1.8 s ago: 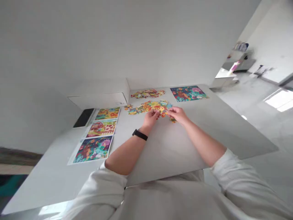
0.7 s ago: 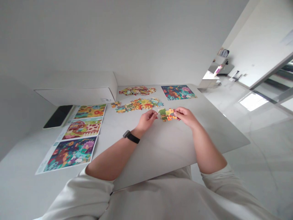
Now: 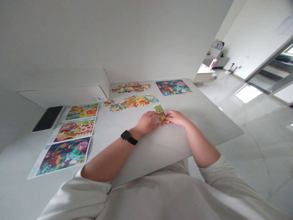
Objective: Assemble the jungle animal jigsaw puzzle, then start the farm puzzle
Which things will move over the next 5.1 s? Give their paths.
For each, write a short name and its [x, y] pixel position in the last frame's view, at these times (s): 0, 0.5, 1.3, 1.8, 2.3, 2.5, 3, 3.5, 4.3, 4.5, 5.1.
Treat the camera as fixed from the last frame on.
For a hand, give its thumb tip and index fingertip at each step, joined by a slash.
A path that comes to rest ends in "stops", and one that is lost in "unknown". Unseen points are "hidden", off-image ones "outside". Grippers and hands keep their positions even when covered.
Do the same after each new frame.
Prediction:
green and blue puzzle piece with cream edge: hidden hidden hidden hidden hidden hidden [148, 98] [151, 92] [145, 103] [146, 105] [149, 108]
left hand: [159, 124]/[162, 118] [161, 126]/[163, 118] [161, 126]/[163, 119] [157, 118]/[157, 118] [130, 113]/[122, 121] [132, 116]/[127, 124] [132, 115]/[131, 123] [132, 114]/[132, 118] [142, 102]/[141, 104] [142, 103]/[141, 105] [144, 107]/[145, 103]
right hand: [166, 119]/[166, 118] [165, 119]/[165, 117] [165, 118]/[167, 115] [165, 117]/[166, 116] [160, 103]/[159, 101] [155, 100]/[155, 99] [151, 103]/[151, 99] [153, 94]/[153, 93] [145, 100]/[148, 100] [146, 101]/[147, 102] [151, 105]/[150, 105]

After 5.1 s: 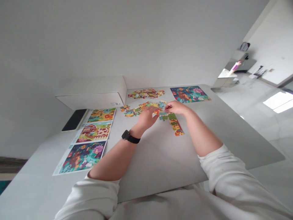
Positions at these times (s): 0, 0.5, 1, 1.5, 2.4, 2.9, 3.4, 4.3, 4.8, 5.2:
left hand: [158, 115]/[160, 110] [164, 126]/[166, 120] [165, 127]/[166, 120] [165, 127]/[167, 120] [161, 122]/[160, 115] [160, 121]/[159, 115] [159, 119]/[159, 113] [153, 111]/[154, 108] [152, 110]/[151, 103] [155, 111]/[154, 107]
right hand: [165, 112]/[164, 112] [167, 113]/[166, 114] [166, 114]/[166, 113] [166, 114]/[166, 113] [169, 109]/[168, 109] [169, 110]/[170, 105] [173, 108]/[171, 104] [164, 104]/[164, 101] [164, 98]/[163, 96] [162, 104]/[163, 103]

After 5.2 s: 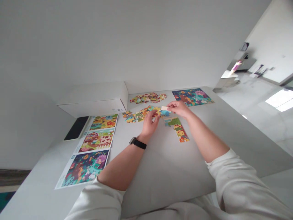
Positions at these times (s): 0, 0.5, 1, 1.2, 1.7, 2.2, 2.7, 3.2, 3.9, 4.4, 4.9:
blue puzzle piece with cream edge: [165, 111] [159, 121] [158, 121] [159, 121] [159, 123] [159, 123] [160, 123] [161, 123] [162, 123] hidden hidden
left hand: [158, 116]/[157, 112] [157, 122]/[153, 123] [153, 122]/[153, 123] [154, 122]/[154, 123] [159, 128]/[157, 120] [159, 127]/[159, 122] [159, 127]/[159, 123] [161, 127]/[161, 124] [161, 127]/[162, 123] [165, 130]/[166, 125] [165, 130]/[166, 124]
right hand: [165, 109]/[165, 108] [173, 109]/[171, 114] [171, 117]/[168, 115] [166, 126]/[162, 117] [165, 126]/[161, 120] [170, 120]/[167, 118] [175, 120]/[167, 121] [173, 121]/[167, 121] stops

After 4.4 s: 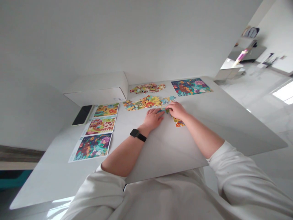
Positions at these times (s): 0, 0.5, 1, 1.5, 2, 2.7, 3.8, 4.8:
yellow puzzle piece with green patch: hidden hidden hidden hidden hidden [158, 100] [158, 111] [153, 125]
left hand: [162, 117]/[164, 112] [162, 118]/[164, 112] [162, 118]/[164, 112] [163, 119]/[163, 113] [147, 110]/[147, 106] [136, 104]/[138, 104] [141, 105]/[142, 105] [148, 123]/[150, 122]
right hand: [170, 109]/[165, 109] [170, 110]/[165, 110] [170, 110]/[165, 110] [169, 111]/[163, 111] [169, 110]/[164, 111] [156, 101]/[156, 96] [159, 114]/[161, 113] [156, 126]/[157, 123]

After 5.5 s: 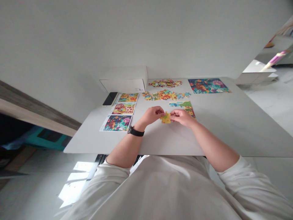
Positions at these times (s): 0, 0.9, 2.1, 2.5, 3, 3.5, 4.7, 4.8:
yellow puzzle piece with green patch: [166, 118] [168, 117] [165, 124] stops
left hand: [165, 115]/[163, 115] [167, 123]/[170, 114] [164, 129]/[167, 123] [167, 118]/[161, 121] [153, 95]/[154, 92] [155, 92]/[155, 87] [162, 100]/[163, 100] [163, 103]/[164, 104]
right hand: [168, 118]/[170, 118] [170, 114]/[171, 116] [186, 100]/[187, 100] [186, 102]/[186, 100] [183, 94]/[182, 93] [169, 91]/[170, 90] [175, 104]/[174, 104] [174, 106]/[173, 105]

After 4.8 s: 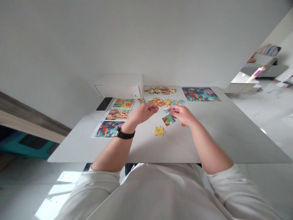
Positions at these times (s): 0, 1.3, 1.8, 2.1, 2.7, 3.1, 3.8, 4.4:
teal and orange puzzle piece: [168, 120] [155, 122] [143, 129] stops
left hand: [157, 111]/[158, 111] [153, 121]/[155, 118] [144, 130]/[142, 127] [144, 130]/[141, 128] [144, 131]/[141, 127] [143, 116]/[141, 116] [142, 105]/[142, 101] [143, 102]/[143, 102]
right hand: [167, 113]/[167, 112] [161, 122]/[163, 125] [160, 137]/[156, 130] [162, 137]/[157, 131] [162, 138]/[158, 131] [161, 131]/[158, 127] [165, 118]/[164, 117] [168, 117]/[166, 116]

